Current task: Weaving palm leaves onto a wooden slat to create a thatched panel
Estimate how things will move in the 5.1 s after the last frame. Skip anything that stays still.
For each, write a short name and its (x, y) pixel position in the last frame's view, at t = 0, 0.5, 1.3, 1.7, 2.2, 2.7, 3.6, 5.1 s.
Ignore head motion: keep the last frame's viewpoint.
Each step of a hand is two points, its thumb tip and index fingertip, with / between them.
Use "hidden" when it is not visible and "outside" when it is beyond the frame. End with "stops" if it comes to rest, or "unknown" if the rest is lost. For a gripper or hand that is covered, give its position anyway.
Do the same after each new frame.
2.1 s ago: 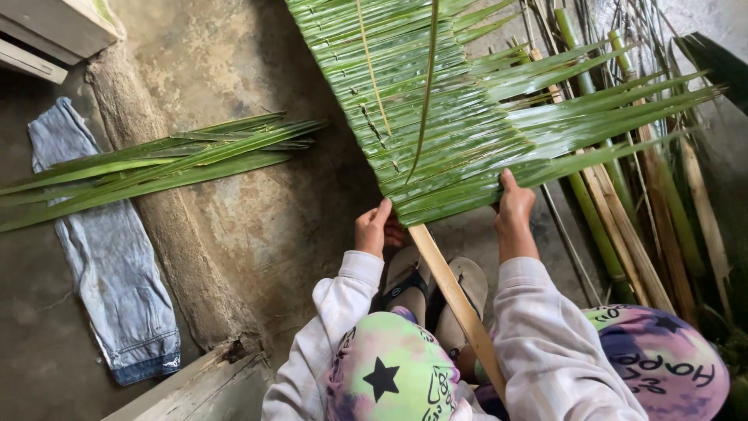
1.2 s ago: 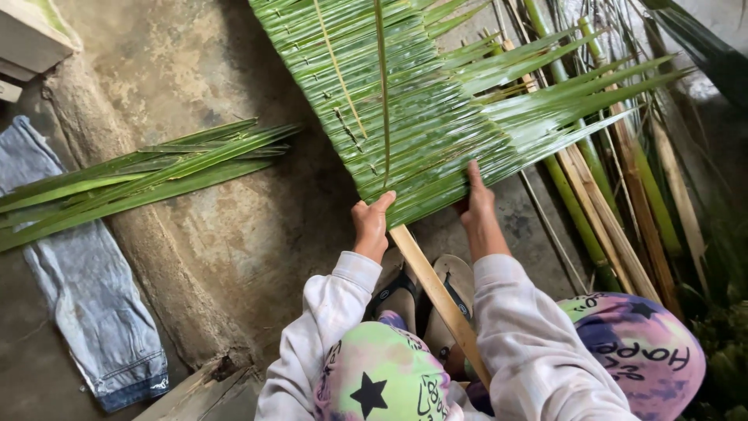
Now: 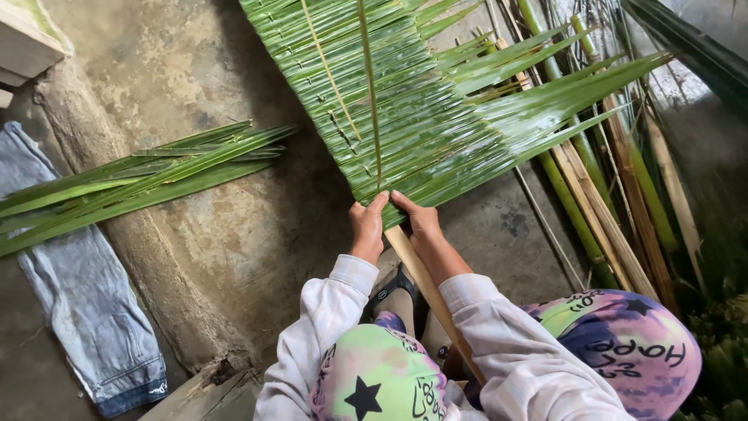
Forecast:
thatched palm panel on wooden slat: (388, 99) (390, 104) (384, 105) (386, 109) (386, 112) (387, 111) (364, 92) (376, 109)
long thin palm stitching strip: (362, 18) (346, 21) (186, 45) (481, 276) (524, 256) (499, 325) (354, 109) (357, 65)
left hand: (385, 195)/(378, 195) (351, 148)/(344, 142) (337, 152)/(338, 157) (374, 198)/(372, 199) (376, 200)/(372, 203) (382, 207)/(376, 209) (379, 246)/(390, 246) (384, 235)/(379, 236)

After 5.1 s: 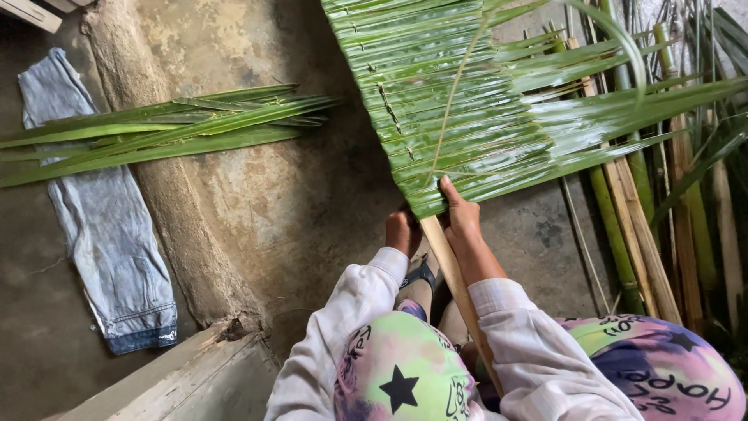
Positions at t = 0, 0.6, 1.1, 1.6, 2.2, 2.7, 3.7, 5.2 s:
thatched palm panel on wooden slat: (442, 88) (442, 88) (442, 80) (442, 64) (446, 59) (431, 30) (421, 33) (430, 41)
long thin palm stitching strip: (482, 29) (462, 24) (483, 11) outside (578, 119) (583, 205) (426, 96) (458, 144)
left hand: (421, 219)/(416, 219) (418, 215)/(421, 218) (426, 197)/(422, 195) (442, 182)/(440, 183) (625, 139)/(650, 166) outside outside (439, 213)/(443, 202)

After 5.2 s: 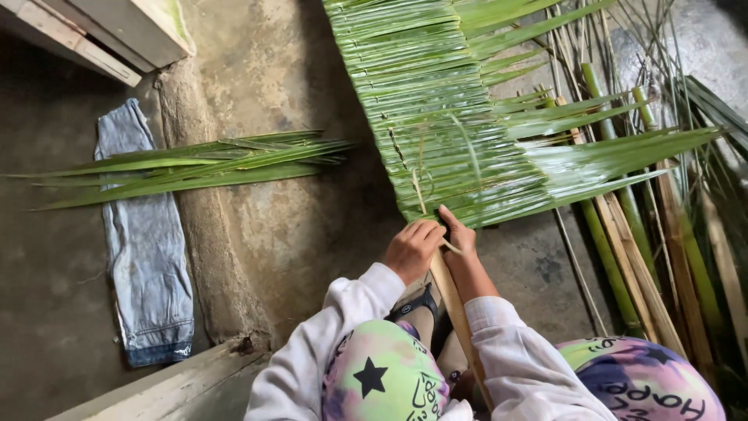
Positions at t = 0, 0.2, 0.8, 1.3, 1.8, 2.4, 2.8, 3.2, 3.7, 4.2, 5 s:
thatched palm panel on wooden slat: (435, 99) (432, 103) (436, 112) (434, 114) (432, 109) (424, 100) (414, 90) (422, 101) (419, 90) (511, 190) (511, 190)
long thin palm stitching strip: (427, 146) (421, 157) (421, 139) (426, 120) (427, 130) outside outside outside outside hidden hidden
left hand: (441, 240)/(444, 229) (460, 252)/(460, 256) (463, 259)/(457, 262) (489, 261)/(468, 278) (450, 218)/(438, 195) (352, 269)/(356, 261) (322, 370)/(379, 328) (324, 373)/(366, 344) (381, 362)/(387, 333) (401, 357)/(409, 328) (376, 331)/(381, 301)
right hand: (437, 210)/(440, 217) (438, 206)/(442, 219) (443, 209)/(445, 227) (438, 201)/(445, 216) (433, 207)/(444, 219) (481, 216)/(455, 227) (449, 241)/(450, 247) (440, 259)/(439, 261) (437, 259)/(436, 261) (743, 420)/(737, 398) outside

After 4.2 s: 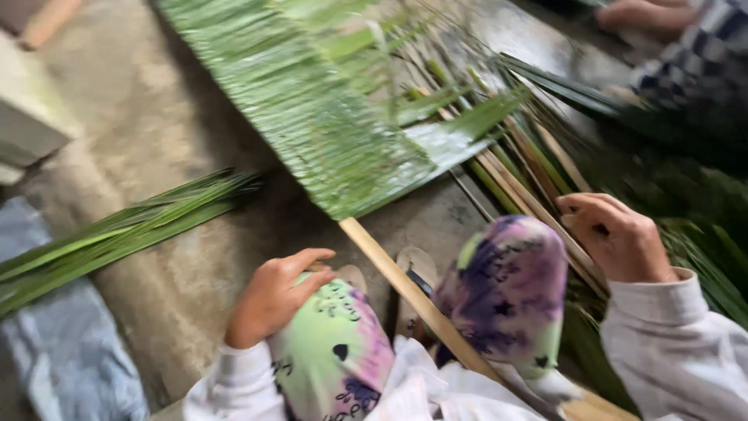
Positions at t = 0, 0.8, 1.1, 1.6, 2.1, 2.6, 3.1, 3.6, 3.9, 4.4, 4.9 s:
left hand: (331, 276)/(333, 256) (308, 269)/(308, 251) (293, 270)/(295, 253) (298, 269)/(299, 253) (296, 267)/(297, 251) (303, 263)/(302, 248) stops
right hand: (566, 222)/(557, 209) (590, 372)/(617, 361) (601, 366)/(613, 358) (622, 350)/(621, 341) (592, 350)/(617, 340) (614, 353)/(625, 334) (601, 351)/(634, 336) (628, 355)/(630, 336) (631, 346)/(628, 334) (637, 338)/(635, 333) (645, 334)/(642, 339)

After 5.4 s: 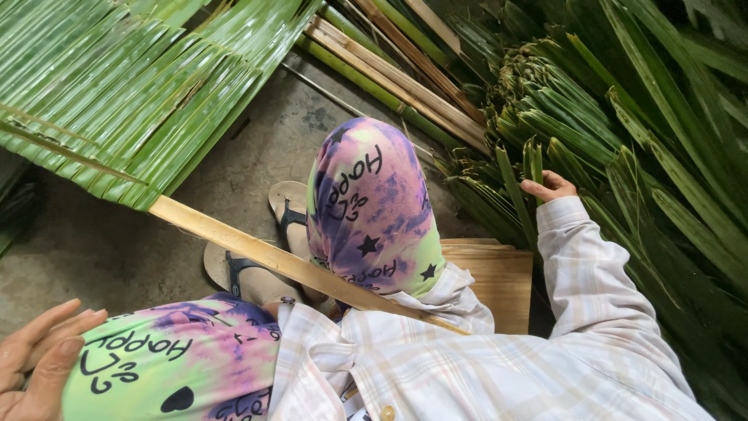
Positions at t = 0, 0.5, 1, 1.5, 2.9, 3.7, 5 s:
long green palm leaflet: (528, 164) (538, 100) (362, 96) outside (259, 218) (228, 252) (146, 250)
long green palm leaflet: (539, 164) (542, 102) (366, 101) outside (263, 222) (233, 255) (211, 255)
left hand: (75, 334)/(75, 302) (90, 325)/(79, 296) (53, 382)/(46, 356) outside (185, 225)/(187, 213) (196, 254)/(207, 244) (145, 232)/(140, 221)
right hand: (523, 182)/(529, 174) (520, 116)/(514, 101) unknown

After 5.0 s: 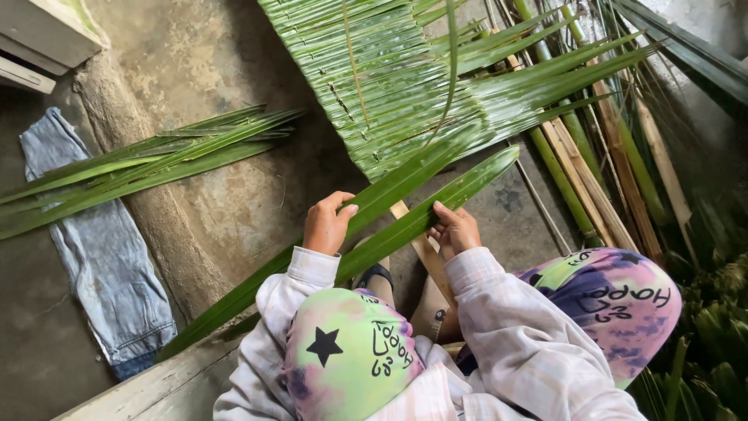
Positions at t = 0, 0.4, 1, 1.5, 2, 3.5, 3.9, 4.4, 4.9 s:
long green palm leaflet: (345, 220) (377, 245) (355, 214) (365, 232) (370, 226) (372, 228) stops
long green palm leaflet: (374, 250) (383, 251) (371, 258) (374, 246) (379, 239) (380, 241) stops
left hand: (354, 208)/(354, 198) (381, 224)/(383, 218) (363, 218)/(360, 206) (372, 226)/(370, 212) (374, 220)/(375, 210) (378, 223)/(376, 212) (379, 221)/(378, 212) stops
right hand: (434, 203)/(438, 206) (429, 204)/(435, 205) (432, 208)/(458, 173) (421, 204)/(477, 165) (438, 199)/(482, 182) (429, 200)/(430, 201) stops

